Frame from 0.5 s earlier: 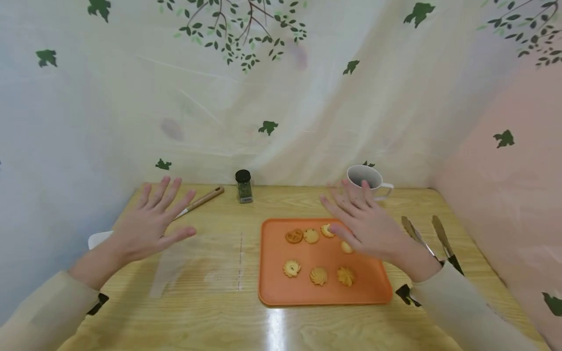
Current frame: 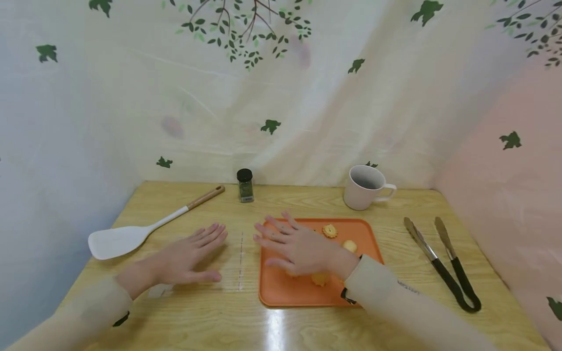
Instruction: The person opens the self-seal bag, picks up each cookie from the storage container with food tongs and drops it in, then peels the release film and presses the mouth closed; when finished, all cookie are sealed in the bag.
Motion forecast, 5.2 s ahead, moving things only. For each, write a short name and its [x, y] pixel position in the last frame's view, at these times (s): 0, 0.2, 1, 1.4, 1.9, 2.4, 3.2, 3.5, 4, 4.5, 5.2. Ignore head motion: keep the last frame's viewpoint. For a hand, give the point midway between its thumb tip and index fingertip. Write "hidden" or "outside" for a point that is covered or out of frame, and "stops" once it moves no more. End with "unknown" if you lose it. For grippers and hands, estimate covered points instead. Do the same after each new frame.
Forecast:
left hand: [224, 253] [227, 257] [231, 259] [232, 257] [229, 255] [216, 250] [213, 249] [214, 250] [214, 250] [211, 251] [210, 253]
right hand: [262, 250] [249, 265] [243, 274] unknown

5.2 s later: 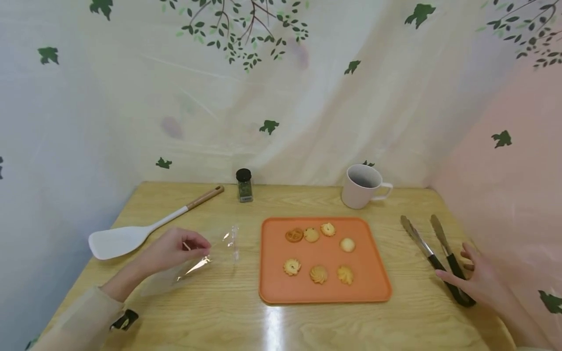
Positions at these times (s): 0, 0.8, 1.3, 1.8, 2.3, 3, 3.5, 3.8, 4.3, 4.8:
metal tongs with black handles: [441, 257] [441, 258] [441, 257] [440, 257] [438, 257] [407, 272] [398, 276] stops
right hand: [453, 254] [447, 262] [447, 265] [443, 264] [442, 262] [420, 278] [408, 280] stops

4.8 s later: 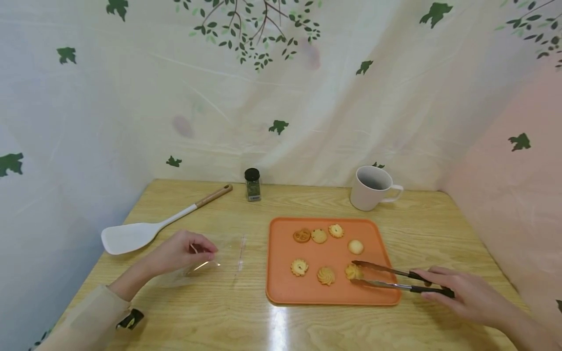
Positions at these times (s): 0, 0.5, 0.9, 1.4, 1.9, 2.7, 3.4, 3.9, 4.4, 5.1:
clear plastic self-seal bag: [205, 262] [208, 262] [207, 262] [206, 262] [207, 263] [209, 262] [213, 262] stops
metal tongs with black handles: [407, 280] [389, 270] [367, 265] [356, 259] [355, 261] [349, 251] [279, 250] [256, 252] [256, 251] [275, 249]
golden swirl cookie: [353, 272] [336, 260] [309, 257] [309, 257] [308, 263] [310, 249] [242, 256] [222, 258] [214, 269] [214, 269]
left hand: [217, 256] [218, 256] [217, 256] [218, 256] [219, 256] [220, 255] [227, 254] stops
right hand: [417, 283] [400, 272] [377, 267] [366, 260] [366, 262] [359, 253] [291, 253] [269, 254] [267, 252] [288, 251]

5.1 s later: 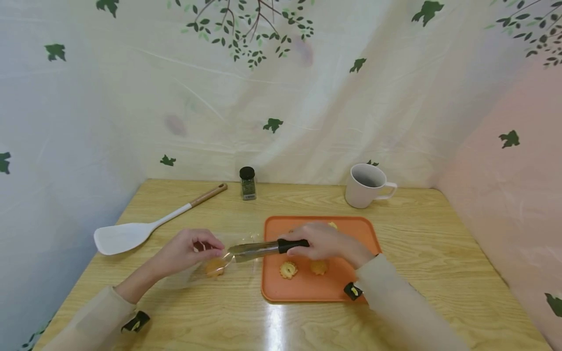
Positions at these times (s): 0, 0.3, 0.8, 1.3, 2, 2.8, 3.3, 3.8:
metal tongs with black handles: [270, 248] [299, 249] [351, 259] [370, 272] [366, 272] [363, 271] [361, 271] [366, 270]
right hand: [283, 249] [311, 249] [361, 262] [381, 274] [376, 275] [376, 275] [374, 274] [378, 273]

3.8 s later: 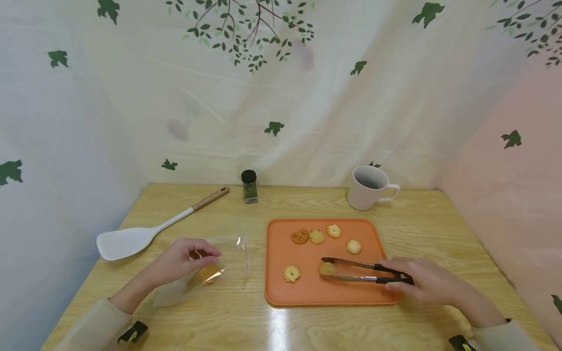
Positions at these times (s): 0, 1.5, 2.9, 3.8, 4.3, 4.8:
metal tongs with black handles: [370, 272] [275, 252] [260, 247] [310, 243] [373, 243] [397, 255]
golden scalloped cookie: [327, 268] [241, 257] stops
right hand: [382, 276] [290, 255] [275, 252] [323, 246] [384, 248] [409, 260]

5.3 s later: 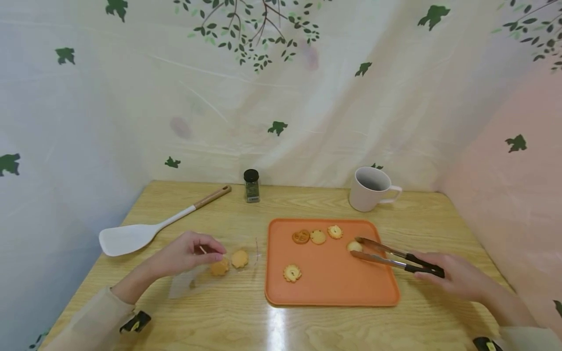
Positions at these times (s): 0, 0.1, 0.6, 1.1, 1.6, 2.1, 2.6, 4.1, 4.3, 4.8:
metal tongs with black handles: [401, 259] [401, 259] [400, 259] [394, 259] [369, 257] [315, 253] [275, 254] [253, 254] [259, 253] [284, 252]
pale round cookie: [355, 248] [355, 248] [353, 248] [347, 248] [322, 249] [270, 255] [233, 261] [208, 271] stops
right hand: [413, 265] [413, 265] [413, 265] [407, 264] [381, 260] [327, 254] [289, 259] [265, 254] [271, 257] [298, 255]

